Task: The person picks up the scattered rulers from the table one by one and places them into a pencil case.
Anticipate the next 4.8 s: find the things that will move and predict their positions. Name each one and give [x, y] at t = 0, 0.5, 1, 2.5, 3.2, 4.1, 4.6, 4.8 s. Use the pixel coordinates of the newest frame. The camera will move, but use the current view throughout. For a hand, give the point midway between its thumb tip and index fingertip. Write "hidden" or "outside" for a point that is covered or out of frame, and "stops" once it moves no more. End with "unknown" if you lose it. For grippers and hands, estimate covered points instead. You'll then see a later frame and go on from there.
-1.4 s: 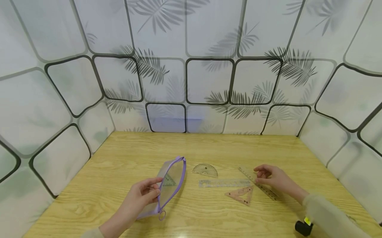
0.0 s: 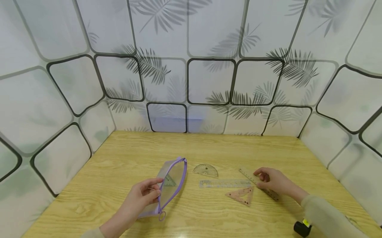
yellowish clear straight ruler: [259, 184] [259, 184] [259, 183] [250, 176] [233, 175] [210, 181] [199, 181] [193, 180]
right hand: [254, 181] [254, 181] [256, 179] [247, 167] [231, 166] [206, 171] [195, 172] [191, 171]

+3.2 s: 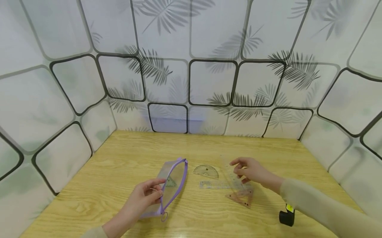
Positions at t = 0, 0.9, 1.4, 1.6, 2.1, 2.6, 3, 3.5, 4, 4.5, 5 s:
yellowish clear straight ruler: [233, 177] [211, 182] [199, 182] [193, 181] [185, 180] [178, 179] [175, 180] [172, 181] hidden hidden hidden
right hand: [232, 167] [206, 172] [195, 173] [191, 172] [184, 172] [179, 172] [177, 173] [175, 175] [179, 174] [182, 173] [187, 171]

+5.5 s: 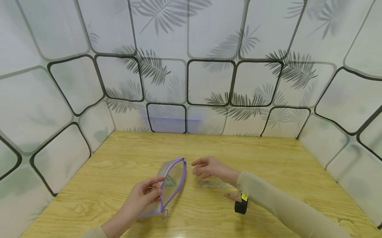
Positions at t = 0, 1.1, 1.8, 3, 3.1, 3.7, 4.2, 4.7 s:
right hand: [192, 167] [199, 163] [201, 168] [204, 170] [204, 170] [206, 168] [208, 168] [209, 168]

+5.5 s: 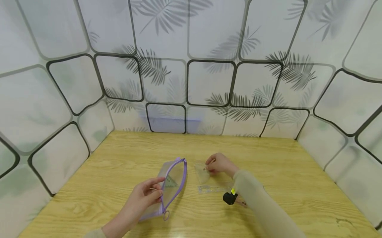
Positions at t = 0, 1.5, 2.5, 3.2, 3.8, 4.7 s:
clear semicircular protractor: [203, 173] [193, 172] [178, 174] [173, 177] [169, 183] [169, 183]
right hand: [206, 167] [197, 165] [183, 170] [178, 171] [179, 171] [183, 170]

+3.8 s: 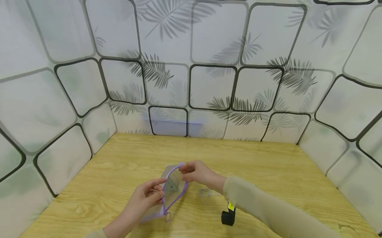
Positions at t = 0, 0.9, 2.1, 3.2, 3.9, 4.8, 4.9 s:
bluish clear straight ruler: [211, 193] [211, 193] [211, 193] [211, 193] [211, 193] [226, 190] [226, 190]
right hand: [181, 173] [185, 172] [198, 169] [211, 173] [218, 180] [221, 187] [221, 188]

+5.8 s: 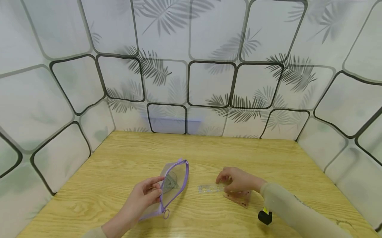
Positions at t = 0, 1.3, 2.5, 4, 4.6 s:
bluish clear straight ruler: [224, 188] [225, 187] [219, 180] [198, 190] [188, 189]
right hand: [220, 186] [220, 186] [213, 176] [193, 178] [186, 177]

